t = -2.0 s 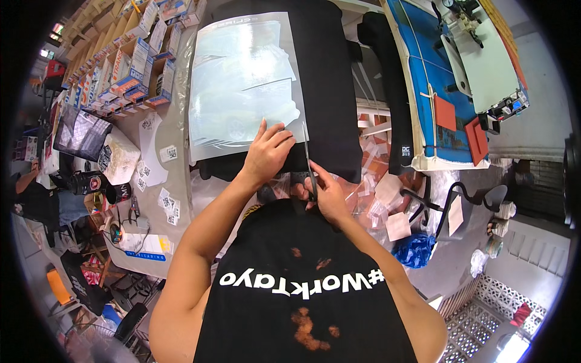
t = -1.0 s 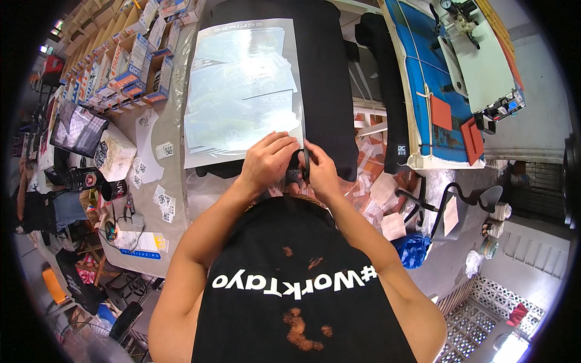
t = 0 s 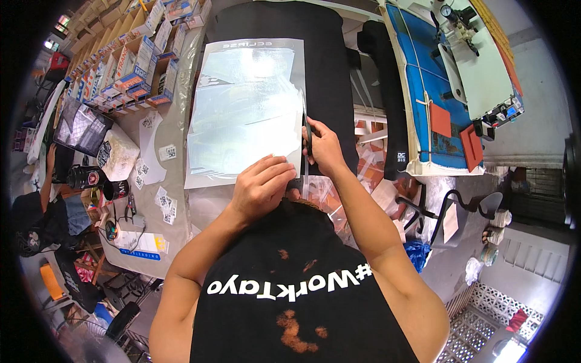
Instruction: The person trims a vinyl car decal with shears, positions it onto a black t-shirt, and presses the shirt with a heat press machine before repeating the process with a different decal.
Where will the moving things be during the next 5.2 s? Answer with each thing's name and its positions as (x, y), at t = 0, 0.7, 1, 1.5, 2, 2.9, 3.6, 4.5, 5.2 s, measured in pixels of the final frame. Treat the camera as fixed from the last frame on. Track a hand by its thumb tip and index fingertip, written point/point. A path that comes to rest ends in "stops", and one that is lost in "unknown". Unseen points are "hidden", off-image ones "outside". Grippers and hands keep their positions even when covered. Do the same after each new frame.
green car decal transfer sheet: (247, 109) (250, 126) (249, 130) (250, 104) (275, 90) (275, 74) (277, 80) (277, 72) (277, 72)
black-handled shears: (308, 132) (306, 102) (305, 97) (355, 83) (529, 88) hidden hidden hidden hidden
thin strip of clear film: (306, 186) (306, 186) (306, 186) (336, 154) hidden hidden hidden hidden hidden
left hand: (285, 178)/(291, 173) (283, 197)/(290, 194) (281, 203)/(288, 199) (291, 135)/(298, 130) (190, 114)/(191, 111) (268, 127)/(257, 102) (280, 22)/(283, 20) (234, 125)/(233, 107) (236, 125)/(233, 105)
right hand: (302, 129)/(303, 120) (303, 101)/(302, 94) (302, 98)/(300, 91) (352, 98)/(359, 82) (523, 99)/(529, 90) (311, 133)/(320, 110) (303, 145)/(314, 122) (318, 127)/(327, 107) (320, 125)/(327, 106)

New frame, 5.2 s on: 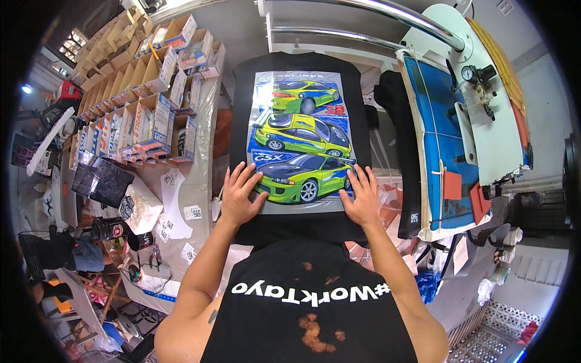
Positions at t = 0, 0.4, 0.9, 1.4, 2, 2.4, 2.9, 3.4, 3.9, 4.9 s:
left hand: (264, 194)/(260, 174) (264, 194)/(260, 174) (264, 193)/(261, 174) (263, 194)/(261, 174) (265, 186)/(259, 175) (228, 119)/(247, 123) (201, 105)/(205, 102) (196, 103)/(202, 99) (223, 125)/(228, 124) (213, 157)/(214, 139)
right hand: (344, 191)/(350, 172) (343, 192)/(350, 172) (342, 191)/(350, 172) (342, 191)/(350, 171) (347, 183)/(352, 172) (379, 127)/(359, 132) (403, 109)/(397, 103) (403, 107)/(399, 99) (375, 120)/(371, 120) (384, 164)/(383, 158)

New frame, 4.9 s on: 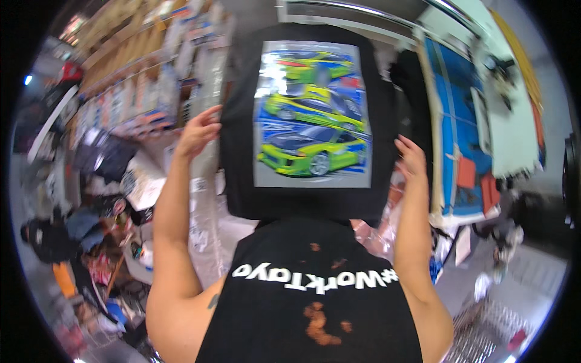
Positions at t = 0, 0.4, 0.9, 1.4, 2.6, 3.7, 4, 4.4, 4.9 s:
black t-shirt: (309, 125) (309, 128) (310, 131) (374, 91) stops
black t-shirt with printed green cars: (416, 104) (416, 104) (416, 104) (416, 104) (416, 104) (416, 104) (416, 104) (416, 104) (437, 162)
blue and white heat press head: (470, 127) (470, 127) (470, 127) (470, 127) (471, 126) (352, 114) (329, 114) (354, 114) (354, 114)
left hand: (216, 129)/(218, 110) (215, 126)/(215, 112) (227, 164)/(233, 162) (243, 164)/(239, 153) (259, 170)/(254, 157) (228, 208)/(226, 205) (232, 232)/(230, 229) (343, 250)/(347, 243) (411, 221)/(417, 205)
right hand: (394, 141)/(393, 136) (395, 138)/(395, 135) (390, 165)/(385, 167) (376, 172)/(380, 164) (496, 177)/(503, 181) (362, 171)/(446, 146) (327, 171)/(405, 143) (322, 225)/(347, 192) (461, 206)/(462, 203)

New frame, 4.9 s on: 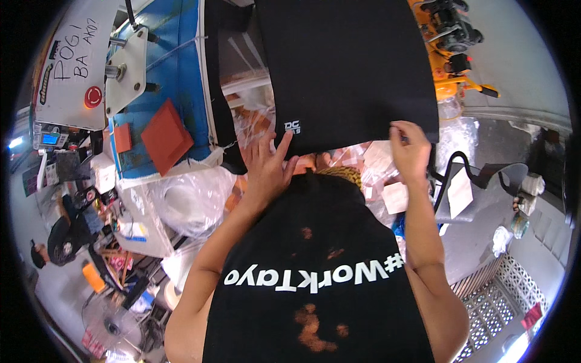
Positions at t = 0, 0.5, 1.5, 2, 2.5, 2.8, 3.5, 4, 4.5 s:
black t-shirt with printed green cars: (350, 73) (354, 52) (477, 123) (526, 258) (463, 210) (404, 169) (343, 30) (341, 40) (348, 40)
left hand: (294, 159)/(290, 135) (272, 100)/(267, 90) (489, 73)/(524, 68) (495, 204)/(519, 178) (373, 191)/(376, 169) (285, 164)/(279, 160) outside outside (301, 67)/(281, 46)
right hand: (395, 130)/(395, 125) (433, 117)/(437, 111) (534, 166)/(521, 136) (555, 246)/(561, 237) (511, 222)/(518, 212) (510, 173)/(505, 154) outside outside (419, 67)/(428, 57)

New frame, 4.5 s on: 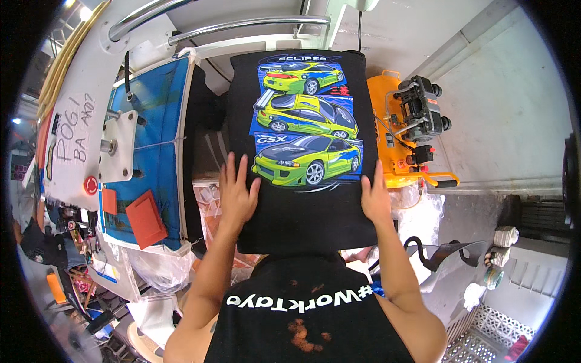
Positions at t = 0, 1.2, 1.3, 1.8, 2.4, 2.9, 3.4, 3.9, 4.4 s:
left hand: (257, 180)/(243, 158) (309, 127)/(306, 107) (311, 95)/(307, 76) (281, 76)/(279, 61) (226, 218)/(232, 212) (258, 182)/(253, 169) (294, 72)/(297, 61) (252, 115)/(241, 97) (90, 214)/(79, 209)
right hand: (365, 178)/(378, 163) (370, 181)/(381, 171) (361, 184)/(372, 171) (376, 177)/(380, 173) (389, 215)/(384, 210) (379, 172)/(386, 165) (306, 75)/(306, 64) (356, 115)/(367, 97) (346, 272)/(345, 272)

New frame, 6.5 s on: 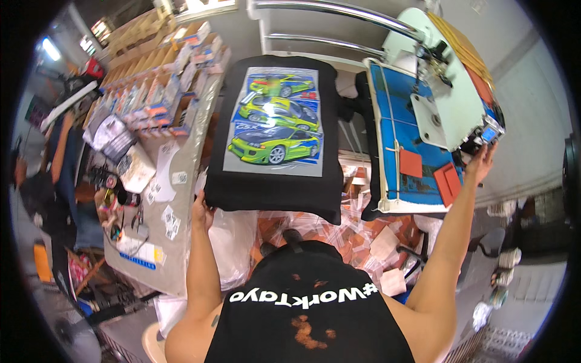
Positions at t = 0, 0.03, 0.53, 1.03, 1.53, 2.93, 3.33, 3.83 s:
green car decal transfer sheet: (277, 118) (277, 118) (284, 115) (274, 336) outside outside stops
black t-shirt: (276, 134) (276, 135) (286, 133) (171, 302) outside outside stops
blue and white heat press head: (427, 132) (427, 130) (410, 156) stops
bundle of white transfer sheets: (170, 311) (170, 311) (170, 311) (170, 311) (170, 311) (187, 350) (176, 357) (147, 360)
left hand: (201, 190)/(209, 189) (200, 191)/(208, 190) (188, 168)/(196, 161) outside outside (212, 354)/(197, 352) outside outside/(120, 360)
right hand: (482, 145)/(494, 142) (482, 145)/(493, 142) (367, 173)/(358, 170) unknown

